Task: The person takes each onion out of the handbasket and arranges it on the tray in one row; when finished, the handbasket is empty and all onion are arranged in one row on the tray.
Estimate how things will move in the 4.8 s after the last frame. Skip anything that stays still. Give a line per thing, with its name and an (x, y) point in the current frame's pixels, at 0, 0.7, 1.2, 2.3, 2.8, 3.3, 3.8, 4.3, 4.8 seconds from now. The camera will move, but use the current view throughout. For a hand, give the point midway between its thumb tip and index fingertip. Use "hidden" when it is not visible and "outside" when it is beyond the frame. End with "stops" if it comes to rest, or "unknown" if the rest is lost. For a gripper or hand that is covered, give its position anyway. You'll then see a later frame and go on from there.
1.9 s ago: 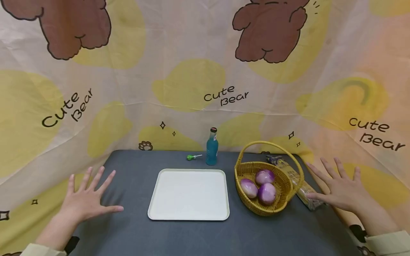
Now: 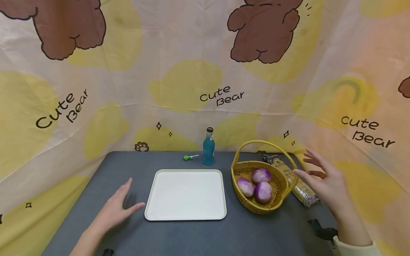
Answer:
purple onion: (263, 192) (263, 192) (263, 192) (262, 192) (263, 188) (261, 182) (251, 177) (240, 177) (228, 179)
left hand: (134, 191) (150, 201) (153, 206) (153, 207) unknown
right hand: (298, 162) (270, 171) (259, 181) (259, 190) (260, 187) (256, 181) (247, 178) (236, 176) (224, 178)

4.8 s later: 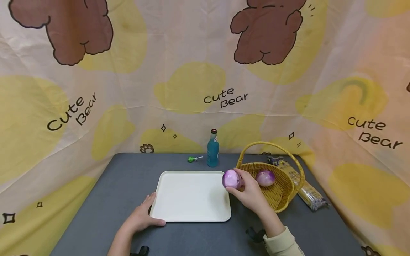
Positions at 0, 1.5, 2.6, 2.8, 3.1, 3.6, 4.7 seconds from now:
purple onion: (232, 180) (207, 183) (189, 183) (186, 183) (184, 184) (176, 185) (168, 187)
right hand: (228, 180) (202, 183) (185, 182) (182, 181) (179, 182) (171, 183) (163, 186)

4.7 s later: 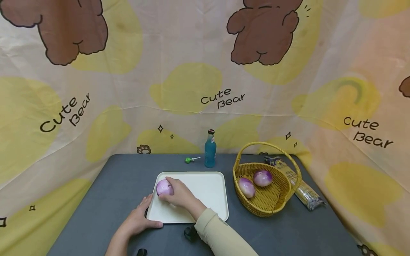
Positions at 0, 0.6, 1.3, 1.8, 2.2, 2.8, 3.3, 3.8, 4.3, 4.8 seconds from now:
right hand: (159, 187) (160, 187) (167, 184) (173, 182) (179, 180) (191, 179) (199, 176) (207, 175) (217, 174) (230, 173)

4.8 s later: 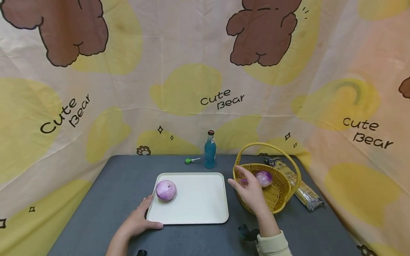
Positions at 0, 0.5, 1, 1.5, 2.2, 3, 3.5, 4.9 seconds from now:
purple onion: (244, 184) (244, 184) (246, 186) (246, 187) (246, 183) (237, 177) (226, 178) (205, 183)
right hand: (230, 174) (242, 176) (243, 181) (242, 184) (246, 180) (235, 175) (223, 176) (201, 181)

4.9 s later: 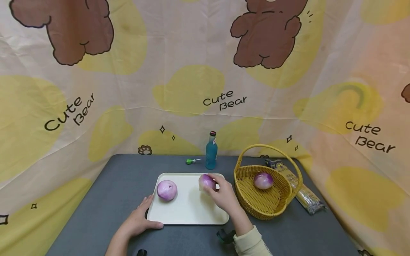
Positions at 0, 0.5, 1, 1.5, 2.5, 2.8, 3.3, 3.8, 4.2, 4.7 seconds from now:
purple onion: (207, 183) (202, 185) (196, 187) (194, 188) (191, 188) stops
right hand: (203, 181) (198, 182) (192, 184) (189, 186) (189, 189) (189, 188) (189, 188) (192, 184) (198, 179) (209, 174)

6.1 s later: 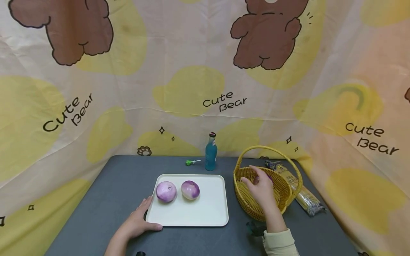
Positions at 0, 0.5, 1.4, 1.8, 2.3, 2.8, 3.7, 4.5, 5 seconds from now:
purple onion: (263, 182) (262, 181) (260, 183) (258, 182) (258, 180) (254, 179) (238, 180) (224, 182) (215, 185)
right hand: (244, 173) (254, 174) (259, 181) (257, 180) (257, 178) (253, 176) (238, 178) (223, 180) (214, 184)

